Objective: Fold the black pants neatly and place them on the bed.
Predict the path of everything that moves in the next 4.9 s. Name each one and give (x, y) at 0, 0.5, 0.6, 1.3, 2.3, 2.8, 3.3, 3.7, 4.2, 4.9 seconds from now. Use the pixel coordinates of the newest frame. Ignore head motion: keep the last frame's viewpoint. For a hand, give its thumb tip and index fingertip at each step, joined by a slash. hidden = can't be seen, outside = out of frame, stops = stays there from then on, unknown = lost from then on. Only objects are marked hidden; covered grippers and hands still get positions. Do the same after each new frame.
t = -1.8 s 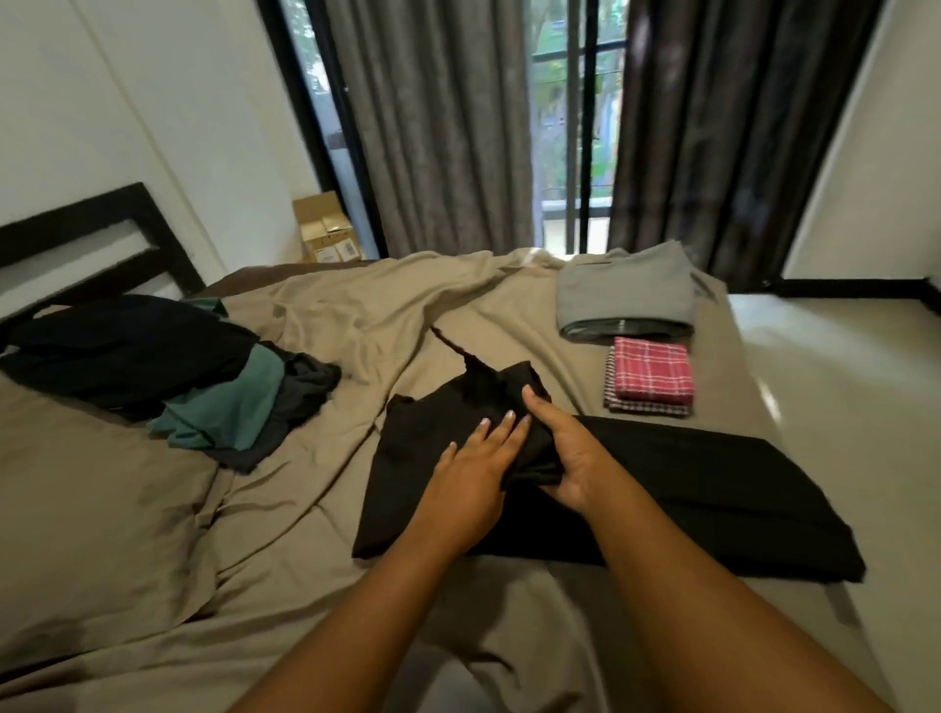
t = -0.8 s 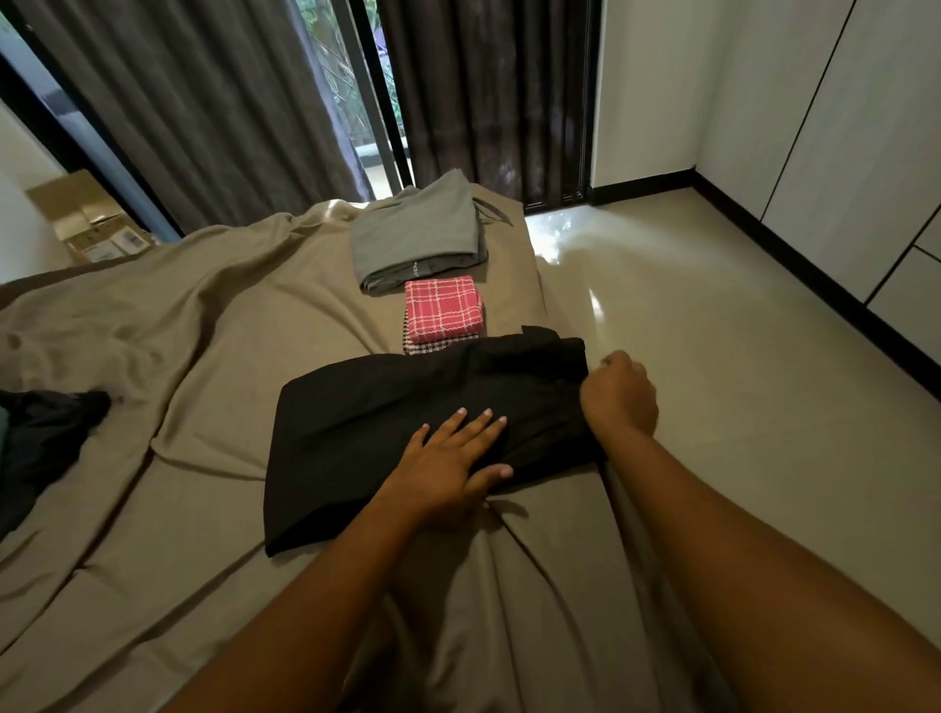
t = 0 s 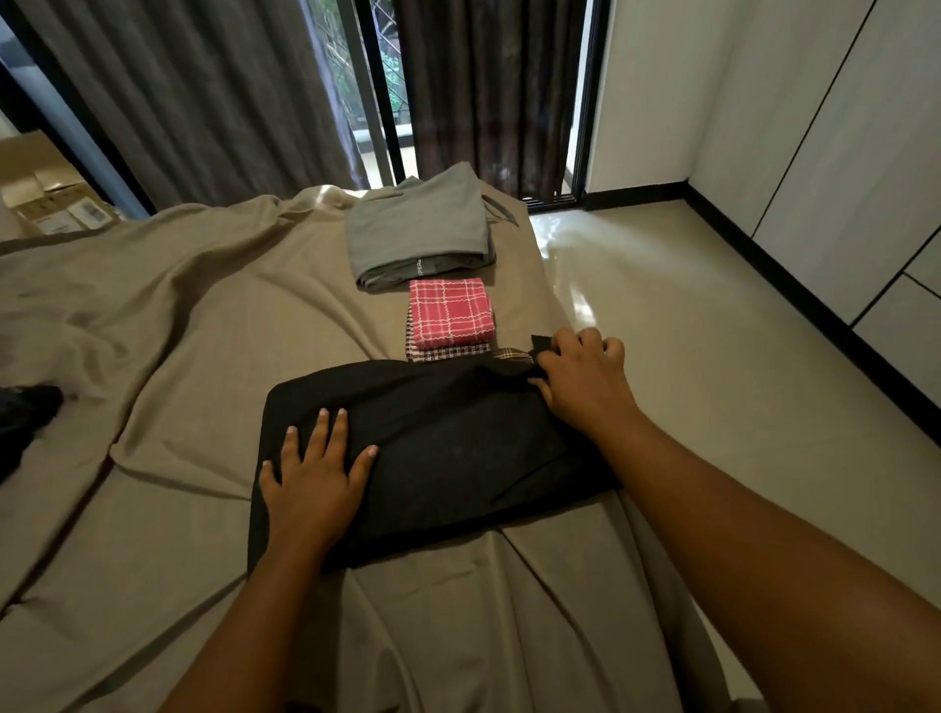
black pants: (434, 448) (437, 454) (436, 452) (431, 453) (400, 449) (326, 490) (494, 426) (490, 420) (456, 452) (410, 477)
left hand: (369, 444)/(336, 407) (376, 425)/(342, 388) (375, 425)/(341, 389) (352, 423)/(316, 396) (256, 420)/(250, 419) (185, 346)/(203, 317) (512, 411)/(505, 362) (430, 371)/(390, 370) (399, 393)/(393, 414) (343, 459)/(335, 450)
right hand: (534, 378)/(543, 356) (542, 387)/(534, 361) (546, 386)/(541, 356) (503, 393)/(524, 350) (376, 447)/(403, 391) (185, 359)/(187, 393) (528, 351)/(515, 356) (530, 334)/(517, 322) (440, 406)/(471, 359) (416, 458)/(482, 402)

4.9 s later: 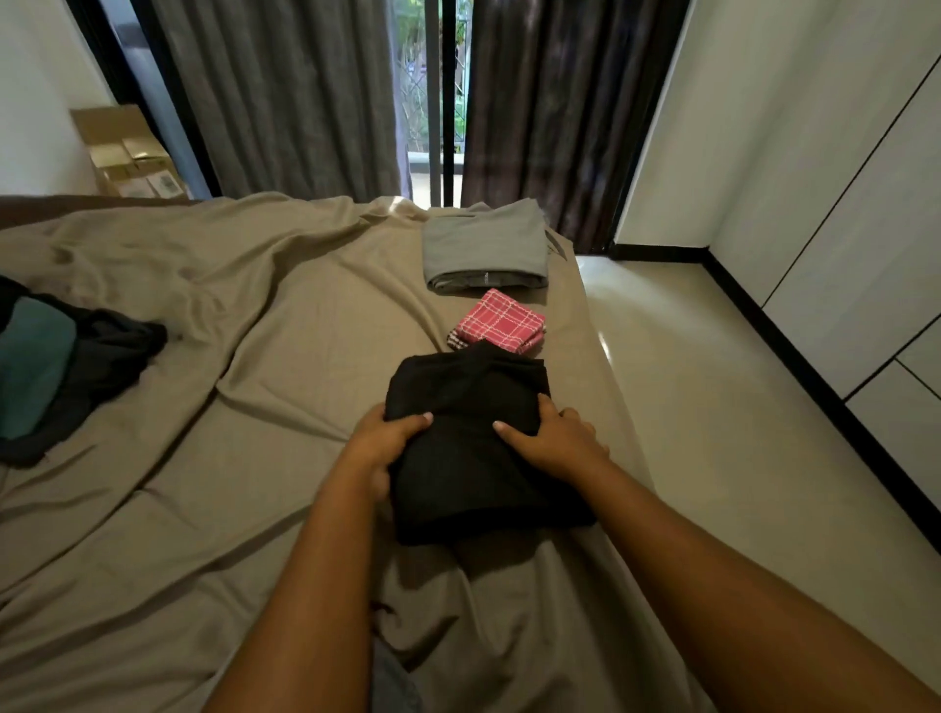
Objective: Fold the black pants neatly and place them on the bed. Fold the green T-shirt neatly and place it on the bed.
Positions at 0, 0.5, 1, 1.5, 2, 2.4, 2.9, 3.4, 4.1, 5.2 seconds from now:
black pants: (478, 444) (489, 446) (476, 418) (501, 394) (481, 260) (478, 280) (475, 301) (483, 282) (491, 239) (491, 239)
left hand: (431, 417)/(418, 412) (416, 410)/(430, 417) (385, 390)/(415, 393) (436, 361)/(443, 352) (449, 198)/(445, 180) (436, 228)/(420, 228) (473, 229)/(463, 219) (473, 246)/(457, 228) (268, 439)/(229, 383) (49, 426)/(3, 405)
right hand: (489, 427)/(538, 396) (496, 420)/(517, 443) (514, 391)/(486, 403) (543, 350)/(527, 354) (534, 211)/(531, 205) (540, 228)/(556, 220) (481, 229)/(487, 215) (495, 258)/(511, 235) (261, 413)/(293, 363) (41, 515)/(83, 459)

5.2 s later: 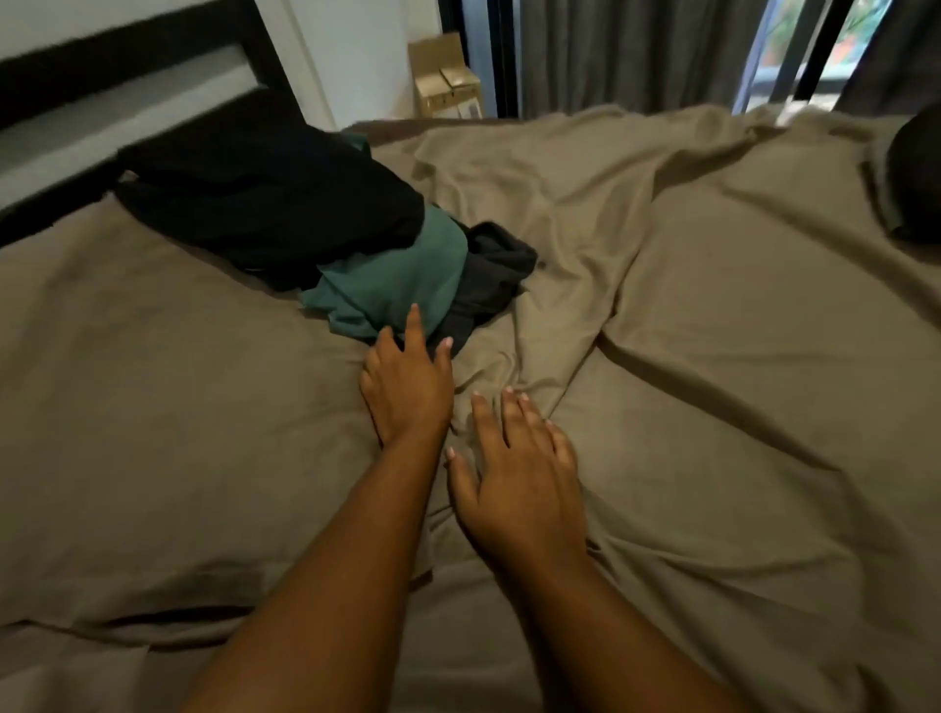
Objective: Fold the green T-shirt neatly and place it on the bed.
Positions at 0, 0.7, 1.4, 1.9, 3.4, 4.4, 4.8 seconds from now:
green T-shirt: (397, 282) (433, 381) (640, 508) (705, 525) outside (895, 595) outside
black garment: (279, 194) (279, 194) (533, 418) (584, 486) hidden hidden hidden
left hand: (445, 343)/(411, 312) (520, 486)/(523, 497) (706, 578)/(642, 498) (694, 536)/(686, 521) outside outside outside
right hand: (458, 445)/(486, 391) (517, 411)/(510, 405) (838, 607)/(784, 615) outside unknown

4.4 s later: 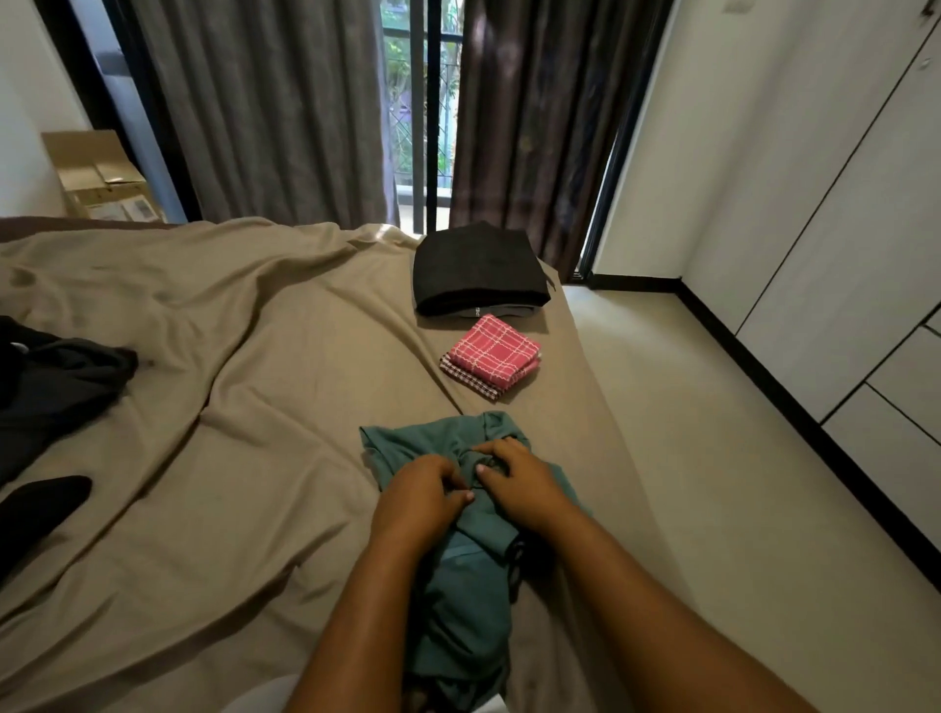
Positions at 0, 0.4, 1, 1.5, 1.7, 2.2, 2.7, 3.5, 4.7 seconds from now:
green T-shirt: (459, 544) (462, 545) (519, 446) (488, 470) (471, 473) (478, 473) (493, 448) (681, 279) outside
left hand: (472, 487)/(463, 482) (438, 397)/(447, 404) (421, 446)/(418, 450) (439, 419)/(463, 435) (405, 384)/(445, 379) (477, 438)/(476, 423) (476, 412)/(486, 399) outside unknown
right hand: (479, 463)/(477, 451) (497, 468)/(497, 444) (631, 284)/(606, 283) (551, 343)/(523, 347) (487, 407)/(518, 396) (485, 473)/(486, 475) (548, 365)/(512, 374) (872, 1)/outside unknown

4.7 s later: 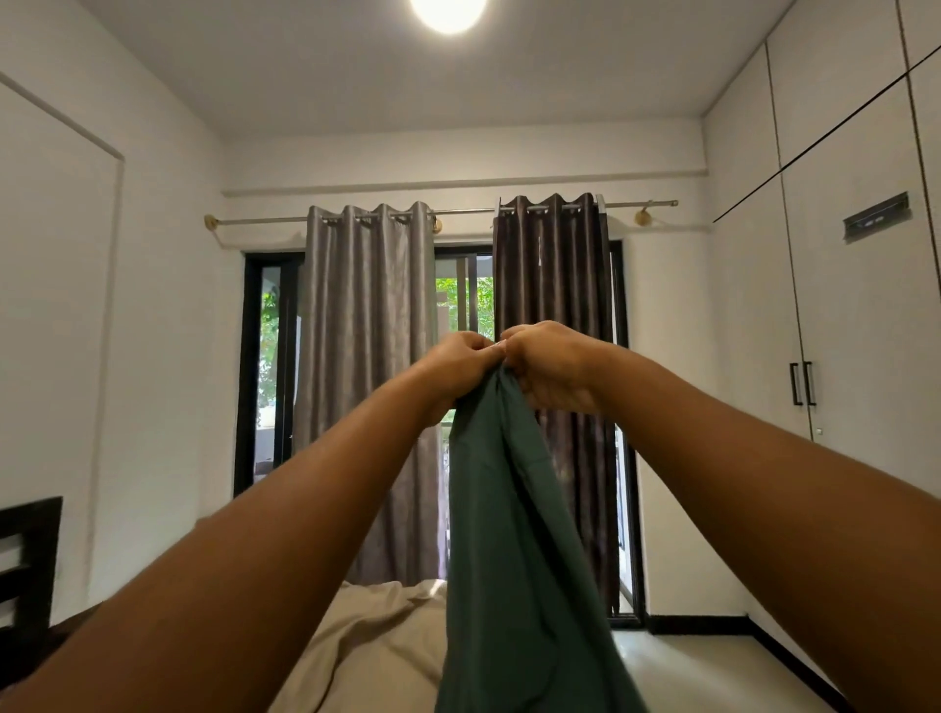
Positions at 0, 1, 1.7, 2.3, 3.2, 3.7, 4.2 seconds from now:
green T-shirt: (518, 559) (556, 566) (573, 585) (596, 572) (517, 664) (462, 630) (386, 420)
left hand: (513, 347)/(511, 365) (545, 454)/(535, 463) (491, 476)/(477, 507) (439, 455)/(434, 453) (386, 536)/(373, 536) (341, 506)/(352, 511) (293, 365)/(304, 358)
right hand: (508, 369)/(490, 369) (544, 387)/(563, 392) (594, 428)/(623, 415) (610, 412)/(620, 406) (593, 558)/(601, 541) (509, 487)/(509, 498) (475, 373)/(466, 379)

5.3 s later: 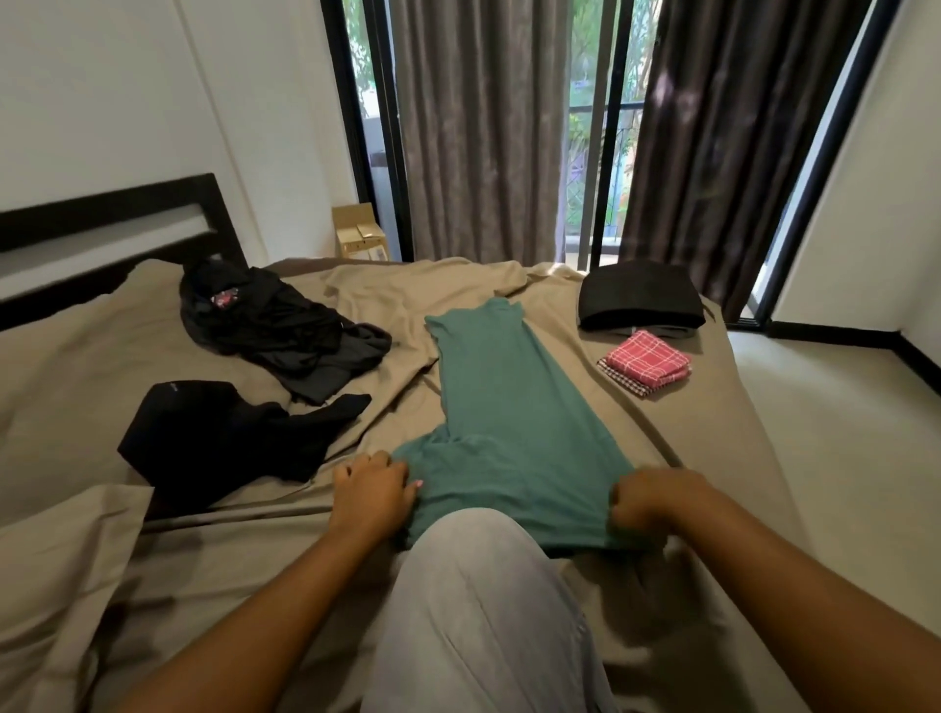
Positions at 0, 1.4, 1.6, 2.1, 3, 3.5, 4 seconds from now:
green T-shirt: (512, 434) (513, 431) (514, 433) (526, 424) (546, 416) (550, 425) (554, 433)
left hand: (422, 473)/(406, 473) (422, 471)/(399, 480) (404, 472)/(379, 482) (437, 446)/(423, 453) (575, 535)/(547, 499) (529, 464)/(551, 444) (518, 435)/(532, 408)
right hand: (610, 501)/(610, 495) (540, 502)/(557, 460) (540, 512)/(559, 469) (525, 489)/(535, 464) (629, 472)/(633, 459) (637, 473)/(618, 431) (582, 412)/(578, 392)

